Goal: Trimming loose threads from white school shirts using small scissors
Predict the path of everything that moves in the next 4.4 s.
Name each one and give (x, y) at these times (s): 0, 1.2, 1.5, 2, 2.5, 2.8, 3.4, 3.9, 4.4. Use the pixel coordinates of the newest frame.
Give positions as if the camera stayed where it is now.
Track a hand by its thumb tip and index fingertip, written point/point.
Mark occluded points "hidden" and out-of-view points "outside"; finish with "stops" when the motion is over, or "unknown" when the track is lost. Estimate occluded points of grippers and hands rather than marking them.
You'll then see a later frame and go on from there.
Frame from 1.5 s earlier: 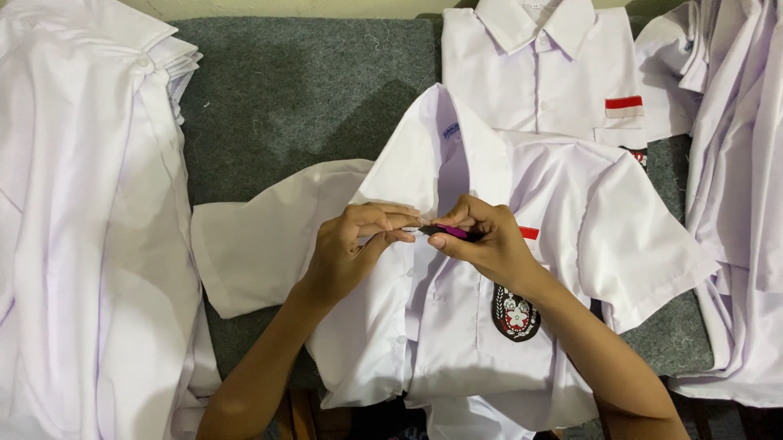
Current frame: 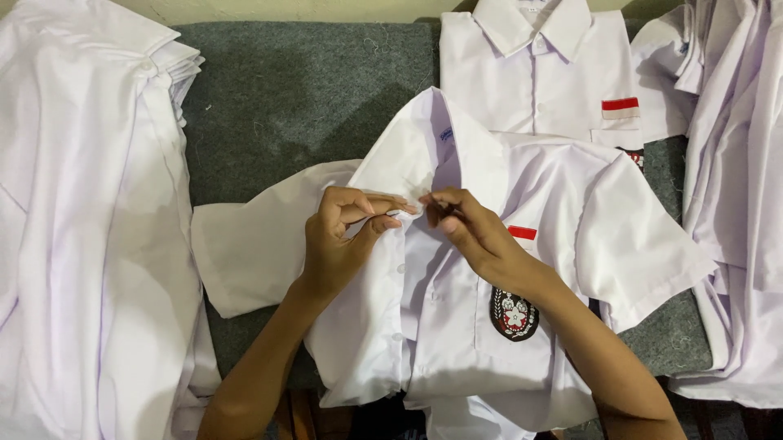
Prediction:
black and pink thread snips: (450, 214) (485, 230) (485, 215) (494, 211) (494, 203) (484, 228) (550, 155) (545, 166) (479, 225)
left hand: (398, 211)/(373, 206) (407, 227)/(382, 223) (406, 226)/(373, 206) (407, 229)/(372, 205) (406, 233)/(373, 210) (408, 235)/(376, 217) (404, 233)/(382, 233) (409, 231)/(378, 225) (420, 236)/(386, 214)
right hand: (446, 217)/(424, 202) (428, 227)/(430, 220) (438, 211)/(438, 202) (449, 210)/(450, 209) (452, 203)/(449, 190) (433, 231)/(432, 223) (504, 143)/(510, 145) (498, 151)/(512, 161) (432, 227)/(430, 223)

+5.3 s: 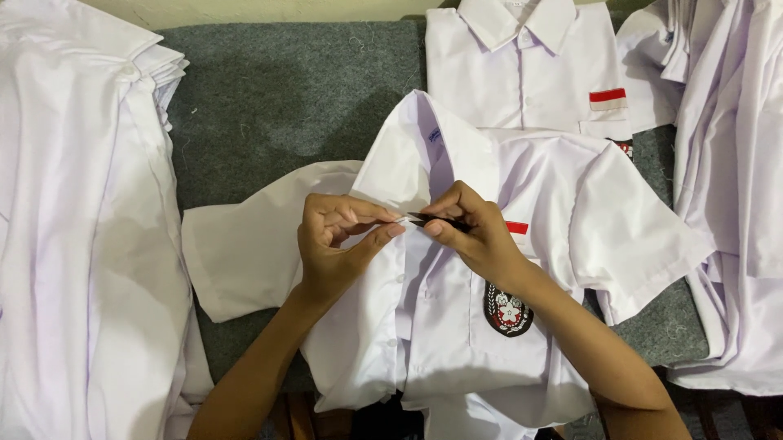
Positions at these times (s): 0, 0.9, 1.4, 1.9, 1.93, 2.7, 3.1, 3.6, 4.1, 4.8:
white school shirt with badge: (453, 271) (453, 270) (454, 270) (454, 271) (455, 270) (454, 270) (454, 272) (467, 283) (469, 299) (481, 313)
black and pink thread snips: (437, 221) (444, 220) (440, 224) (445, 222) (445, 221) (442, 226) (443, 222) (567, 250) (732, 321) (711, 319)
left hand: (398, 227)/(357, 212) (401, 230)/(358, 218) (399, 230)/(356, 218) (397, 229)/(357, 217) (397, 229)/(357, 217) (398, 228)/(356, 217) (406, 233)/(368, 223) (407, 228)/(425, 208) (553, 323)/(563, 322) (621, 332)/(649, 280)
right hand: (425, 223)/(423, 212) (430, 220)/(430, 209) (423, 226)/(428, 217) (424, 224)/(431, 216) (425, 222)/(433, 216) (424, 228)/(433, 223) (427, 225)/(434, 214) (546, 264)/(552, 224) (690, 313)/(723, 296) (688, 306)/(706, 320)

